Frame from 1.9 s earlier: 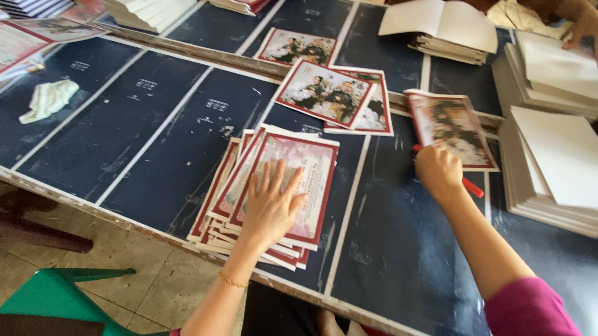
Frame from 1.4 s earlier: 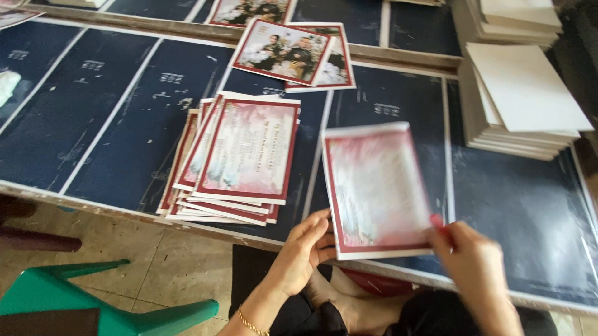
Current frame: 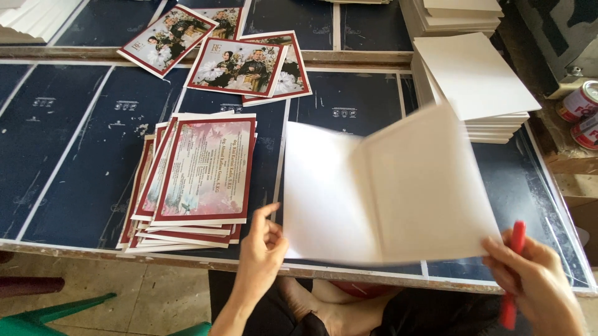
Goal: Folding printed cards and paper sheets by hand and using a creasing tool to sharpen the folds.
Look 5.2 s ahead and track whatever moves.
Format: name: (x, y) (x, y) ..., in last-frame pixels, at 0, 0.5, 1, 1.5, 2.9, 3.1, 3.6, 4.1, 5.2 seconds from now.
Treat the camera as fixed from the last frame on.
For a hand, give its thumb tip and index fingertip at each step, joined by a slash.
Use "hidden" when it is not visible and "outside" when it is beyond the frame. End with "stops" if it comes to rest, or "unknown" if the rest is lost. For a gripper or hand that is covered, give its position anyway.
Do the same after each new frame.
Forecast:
red creasing tool: (513, 274) (536, 95) (528, 85) (428, 241) (418, 239) (418, 240) (408, 319) (402, 250) (378, 229)
maroon-bordered printed card: (374, 196) (383, 206) (370, 210) (400, 206) (371, 211) (370, 212) (376, 209) (363, 187) (349, 194)
white insert board: (477, 75) (468, 75) (462, 52) (339, 189) (331, 210) (332, 210) (339, 205) (333, 188) hidden
left hand: (285, 240)/(281, 207) (295, 243)/(302, 221) (290, 233)/(288, 233) (288, 239)/(287, 212) (295, 265)/(292, 221) (295, 266)/(292, 223) (295, 241)/(300, 212) (311, 223)/(317, 198) (318, 234)/(317, 199)
right hand: (482, 244)/(491, 255) (490, 104)/(531, 105) (510, 83)/(518, 80) (382, 240)/(398, 228) (371, 246)/(368, 214) (371, 247)/(367, 215) (388, 302)/(382, 301) (391, 250)/(369, 233) (331, 230)/(334, 198)

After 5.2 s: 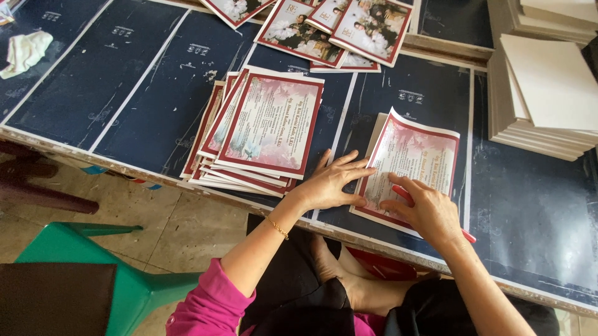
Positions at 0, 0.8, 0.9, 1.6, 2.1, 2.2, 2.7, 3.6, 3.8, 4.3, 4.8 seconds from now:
red creasing tool: (433, 213) (431, 212) (430, 211) (418, 209) (409, 129) (403, 146) (456, 200) (509, 190) (501, 187) (513, 189) (482, 213)
maroon-bordered printed card: (409, 174) (409, 173) (409, 173) (407, 170) (407, 178) (406, 178) (406, 177) (272, 96) (270, 103) (275, 108) (275, 108)
maroon-bordered printed card: (303, 34) (303, 34) (303, 34) (303, 34) (303, 34) (303, 34) (303, 34) (303, 34) (303, 34) (297, 21) (392, 80)
left hand: (369, 205)/(373, 174) (367, 206)/(373, 172) (367, 206)/(374, 171) (366, 210)/(374, 172) (362, 205)/(372, 174) (364, 205)/(371, 175) (363, 205)/(371, 174) (228, 95)/(224, 78) (242, 61)/(245, 44) (306, 34)/(308, 41) (347, 68)/(348, 77)
right hand: (384, 204)/(391, 175) (381, 202)/(390, 177) (380, 203)/(390, 177) (385, 199)/(383, 187) (381, 116)/(380, 114) (376, 130)/(373, 128) (423, 184)/(422, 189) (496, 181)/(489, 170) (495, 174)/(489, 168) (502, 178)/(502, 168) (455, 205)/(453, 196)

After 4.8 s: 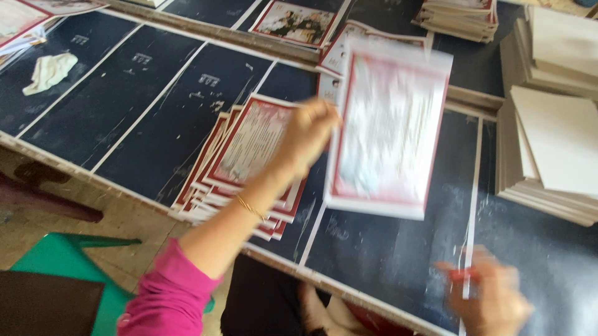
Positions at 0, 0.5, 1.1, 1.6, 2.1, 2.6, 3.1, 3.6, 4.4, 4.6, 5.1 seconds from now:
red creasing tool: (481, 278) (394, 311) outside outside (573, 248) (473, 310) (469, 310) (470, 310) outside outside (439, 304)
maroon-bordered printed card: (388, 131) (391, 240) (423, 253) (447, 267) (438, 260) (465, 272) (447, 262) (430, 258) (434, 266) (409, 228) (392, 228)
white insert board: (561, 140) (561, 140) (561, 140) (577, 145) (496, 182) (401, 226) (387, 238) (378, 241) (382, 249) (370, 220) hidden
left hand: (339, 119)/(339, 129) (347, 253)/(356, 240) (324, 245)/(331, 218) (335, 251)/(347, 222) (330, 242)/(339, 235) (335, 244)/(341, 226) (333, 252)/(334, 232) (333, 265)/(345, 232) (331, 272)/(344, 242) (346, 258)/(356, 234) (346, 263)/(356, 225)
right hand: (453, 265)/(451, 254) (371, 290)/(366, 298) outside (597, 181)/outside unknown

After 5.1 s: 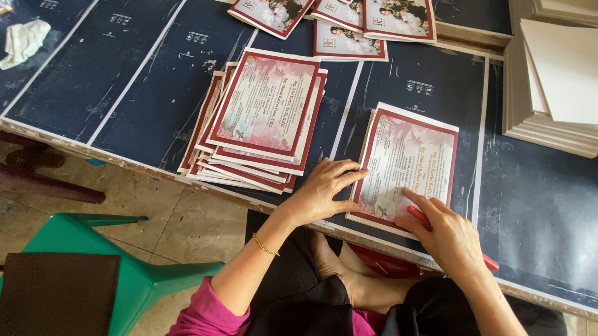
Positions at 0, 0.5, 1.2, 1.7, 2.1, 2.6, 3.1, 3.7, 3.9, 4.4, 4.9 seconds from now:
red creasing tool: (452, 238) (451, 237) (449, 236) (449, 198) (375, 130) (431, 178) (417, 227) (423, 224) (430, 231) (484, 244) (480, 187)
maroon-bordered printed card: (406, 170) (405, 171) (406, 172) (406, 173) (402, 174) (404, 189) (402, 188) (409, 182) (406, 187) stops
left hand: (360, 210)/(368, 172) (359, 211)/(366, 177) (357, 213)/(364, 178) (354, 213)/(363, 178) (355, 211)/(362, 176) (342, 184)/(362, 157) (359, 203)/(364, 180) (380, 188)/(385, 181) (405, 177)/(409, 162) (426, 210)/(430, 178) (418, 205)/(429, 177)
right hand: (397, 219)/(403, 190) (398, 221)/(404, 194) (395, 222)/(402, 196) (422, 179)/(419, 185) (360, 118)/(361, 114) (399, 160)/(406, 160) (359, 230)/(373, 186) (362, 226)/(376, 197) (381, 230)/(384, 205) (463, 229)/(439, 215) (456, 169)/(448, 167)

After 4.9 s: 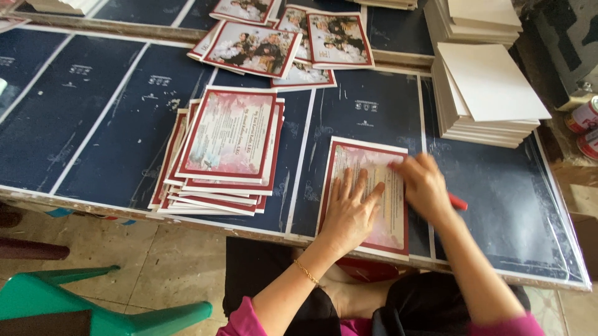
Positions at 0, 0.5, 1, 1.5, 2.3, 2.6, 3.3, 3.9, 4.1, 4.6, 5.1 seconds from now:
red creasing tool: (428, 186) (419, 264) (386, 201) (309, 82) (444, 174) (379, 249) (388, 244) (556, 187) (557, 107) (556, 85) (439, 234)
maroon-bordered printed card: (364, 196) (363, 195) (276, 146) (227, 150) (233, 154) stops
maroon-bordered printed card: (304, 75) (304, 75) (304, 75) (308, 73) (358, 127) (343, 185) (359, 185) (400, 192) (408, 194) (396, 191) (418, 194)
white insert board: (492, 81) (492, 81) (492, 81) (492, 81) (492, 81) (492, 81) (492, 81) (492, 81) (488, 86) (500, 58) (354, 181)
left hand: (380, 209)/(384, 183) (337, 183)/(332, 159) (230, 142)/(236, 123) (287, 170)/(285, 160) (302, 185)/(308, 169) (314, 211)/(329, 197) (332, 227)/(335, 201) (311, 214)/(316, 190) (315, 213)/(321, 188) (314, 208)/(317, 206) (313, 206)/(312, 179)
right hand: (406, 173)/(400, 172) (398, 257)/(379, 243) (361, 195)/(361, 182) (272, 86)/(293, 81) (418, 159)/(414, 134) (355, 249)/(342, 232) (364, 242)/(367, 246) (530, 185)/(542, 196) (517, 107)/(555, 111) (541, 91)/(544, 90) (395, 227)/(403, 212)

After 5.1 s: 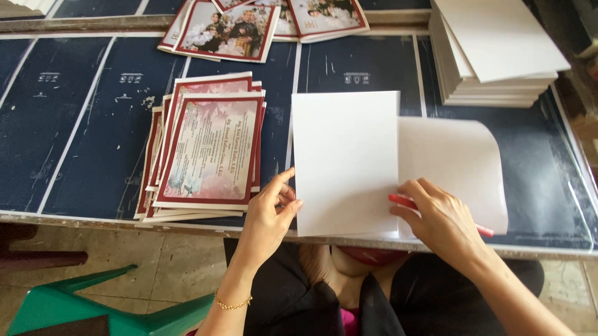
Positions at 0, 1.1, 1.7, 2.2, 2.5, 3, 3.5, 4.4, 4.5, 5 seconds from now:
red creasing tool: (441, 216) (439, 214) (491, 174) (453, 223) (410, 196) (409, 195) (408, 193) (425, 196) (426, 161) (338, 122)
maroon-bordered printed card: (411, 177) (394, 178) (392, 181) (411, 150) (352, 153) (354, 157) stops
white insert board: (347, 163) (349, 177) (350, 180) (358, 159) hidden hidden hidden hidden hidden hidden
left hand: (297, 201)/(294, 171) (319, 226)/(312, 180) (320, 227)/(312, 180) (324, 192)/(322, 161) (308, 172)/(311, 143) (324, 202)/(321, 161) (326, 205)/(320, 161) stops
right hand: (391, 212)/(400, 195) (394, 214)/(396, 190) (457, 176)/(456, 170) (411, 171)/(407, 148) (368, 202)/(382, 162) (369, 203)/(379, 167) (365, 203)/(377, 166) (394, 183)/(387, 178) (397, 146)/(389, 144) (317, 117)/(308, 112)

